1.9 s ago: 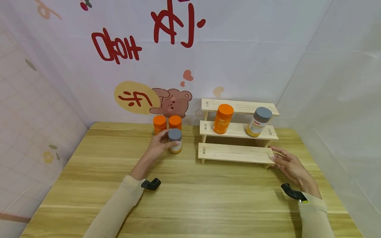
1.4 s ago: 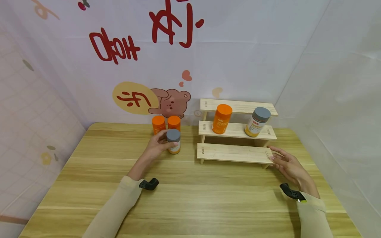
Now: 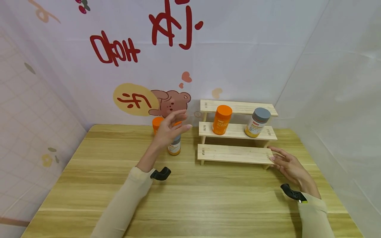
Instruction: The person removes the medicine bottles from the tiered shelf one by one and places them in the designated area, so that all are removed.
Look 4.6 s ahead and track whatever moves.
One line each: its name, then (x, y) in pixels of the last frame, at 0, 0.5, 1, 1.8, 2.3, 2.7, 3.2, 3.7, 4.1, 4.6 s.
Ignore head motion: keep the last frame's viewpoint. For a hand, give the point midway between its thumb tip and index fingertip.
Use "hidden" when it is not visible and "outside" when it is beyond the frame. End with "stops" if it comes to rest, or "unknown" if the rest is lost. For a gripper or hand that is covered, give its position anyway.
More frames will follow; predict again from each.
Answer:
orange bottle: (222, 120) (222, 120) (222, 120) (222, 120) (221, 121) (216, 123) (202, 127) (187, 128) (175, 128) (158, 127)
left hand: (187, 119) (202, 118) (215, 118) (227, 118) (225, 118) (220, 121) (206, 122) (190, 125) (177, 124) (160, 124)

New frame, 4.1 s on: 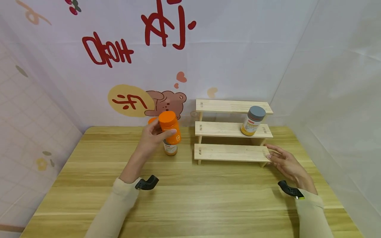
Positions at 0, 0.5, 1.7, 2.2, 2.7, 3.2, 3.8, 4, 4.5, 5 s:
orange bottle: (170, 128) (153, 128) (150, 142) stops
left hand: (172, 125) (155, 125) (151, 139) (154, 142) (151, 142) (143, 133) (153, 127) (159, 125) (174, 124) (192, 120)

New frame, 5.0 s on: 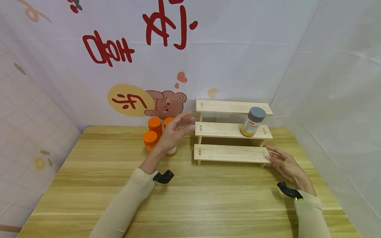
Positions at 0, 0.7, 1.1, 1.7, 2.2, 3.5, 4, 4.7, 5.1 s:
white bottle with gray cap: (253, 122) (253, 122) (253, 122) (253, 122) (253, 122) (251, 125) (243, 129) (219, 136) (202, 136)
left hand: (193, 120) (214, 120) (227, 122) (245, 120) (256, 119) (256, 123) (248, 127) (222, 136) (206, 137)

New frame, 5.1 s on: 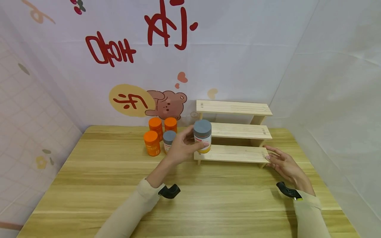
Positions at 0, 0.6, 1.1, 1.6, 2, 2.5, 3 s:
white bottle with gray cap: (202, 136) (187, 141) (176, 148) (165, 154) (161, 157) stops
left hand: (205, 136) (189, 140) (178, 148) (166, 154) (162, 157) stops

